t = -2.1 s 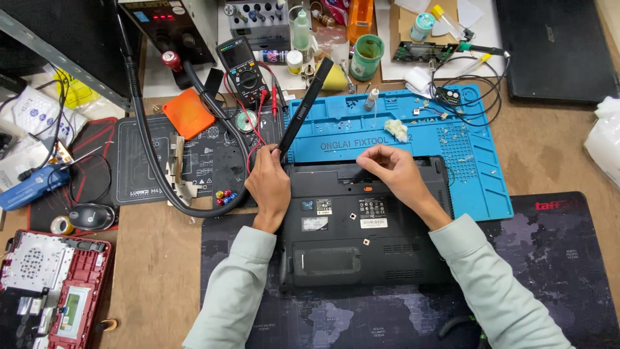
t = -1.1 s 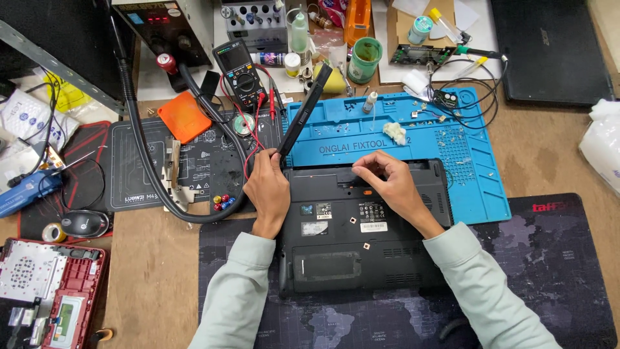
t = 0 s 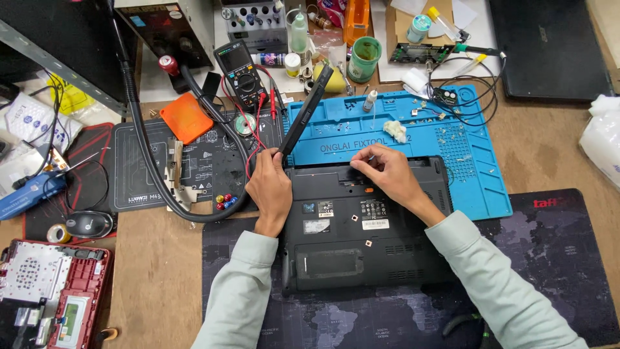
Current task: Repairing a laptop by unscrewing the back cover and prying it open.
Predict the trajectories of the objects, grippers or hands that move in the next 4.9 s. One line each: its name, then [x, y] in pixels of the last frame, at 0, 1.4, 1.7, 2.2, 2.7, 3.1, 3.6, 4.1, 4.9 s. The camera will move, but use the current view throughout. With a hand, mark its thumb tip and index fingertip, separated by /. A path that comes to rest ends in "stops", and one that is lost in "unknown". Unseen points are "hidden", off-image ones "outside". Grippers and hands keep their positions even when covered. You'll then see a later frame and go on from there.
long black laptop battery: [306, 110] [306, 111] [308, 111] [305, 112] [308, 112] [308, 112] [307, 113] [317, 118] [363, 178]
left hand: [276, 154]/[277, 154] [278, 155]/[277, 153] [277, 155]/[277, 153] [277, 155]/[277, 153] [278, 154]/[278, 154] [279, 155]/[278, 153] [279, 155]/[278, 154] [289, 156]/[281, 151] [328, 178]/[325, 167]
right hand: [355, 165]/[354, 163] [351, 127]/[347, 124] [350, 128]/[346, 124] [350, 124]/[348, 123] [350, 129]/[348, 125] [350, 130]/[349, 125] [359, 115]/[354, 113] [366, 135]/[367, 121] [380, 191]/[378, 167]

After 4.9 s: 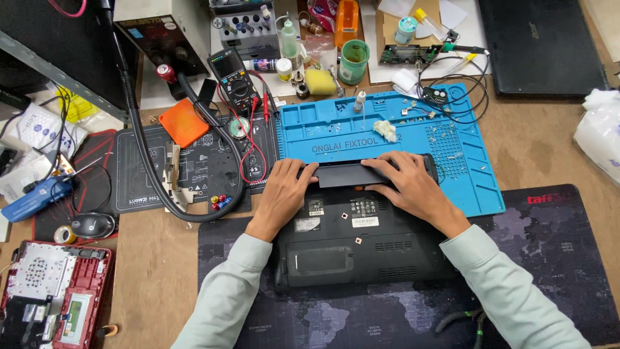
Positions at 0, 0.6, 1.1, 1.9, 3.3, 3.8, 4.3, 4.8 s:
long black laptop battery: [351, 174] [351, 174] [351, 165] [364, 166] [353, 164] stops
left hand: [317, 176]/[314, 165] [315, 182]/[321, 163] [313, 173]/[314, 160] [308, 169]/[305, 152] [291, 165]/[296, 166] stops
right hand: [369, 187]/[365, 163] [373, 187]/[372, 165] [379, 170]/[378, 157] [391, 172]/[391, 164] [381, 168]/[377, 158] [378, 168]/[377, 155] [381, 167]/[375, 157] [378, 169]/[376, 161]

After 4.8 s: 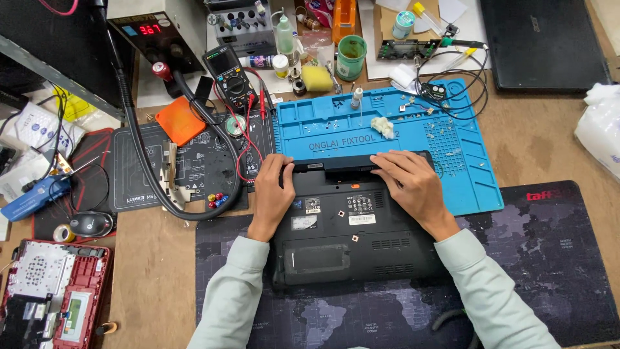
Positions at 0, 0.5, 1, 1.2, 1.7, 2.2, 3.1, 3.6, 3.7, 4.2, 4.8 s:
left hand: [291, 162]/[293, 165] [299, 165]/[292, 169] [296, 164]/[292, 169] [297, 164]/[296, 164] [299, 165]/[302, 160] [296, 165]/[302, 162] [297, 170]/[303, 161] [332, 181]/[318, 158] [337, 180]/[319, 160] [337, 176]/[319, 162] [295, 196]/[268, 170]
right hand: [374, 169]/[372, 161] [372, 174]/[369, 165] [369, 177]/[368, 166] [370, 173]/[369, 163] [366, 173]/[364, 154] [355, 183]/[355, 156] [359, 180]/[357, 157] [359, 179]/[360, 156] [357, 164]/[361, 150] [345, 148]/[368, 163] [432, 174]/[444, 161]

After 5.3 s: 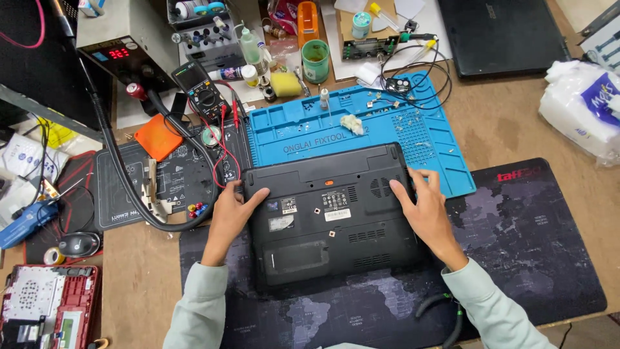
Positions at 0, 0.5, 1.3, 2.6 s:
long black laptop battery: [323, 169] [322, 162] [339, 181] [326, 255]
black Acer laptop: [332, 215] [332, 216] [341, 180] [328, 202]
left hand: [266, 193]/[242, 184] [257, 178]/[248, 178] [235, 179]/[225, 157] [310, 238]/[308, 238]
right hand: [392, 182]/[405, 170] [402, 185]/[412, 170] [422, 190]/[450, 174] [430, 196]/[410, 182]

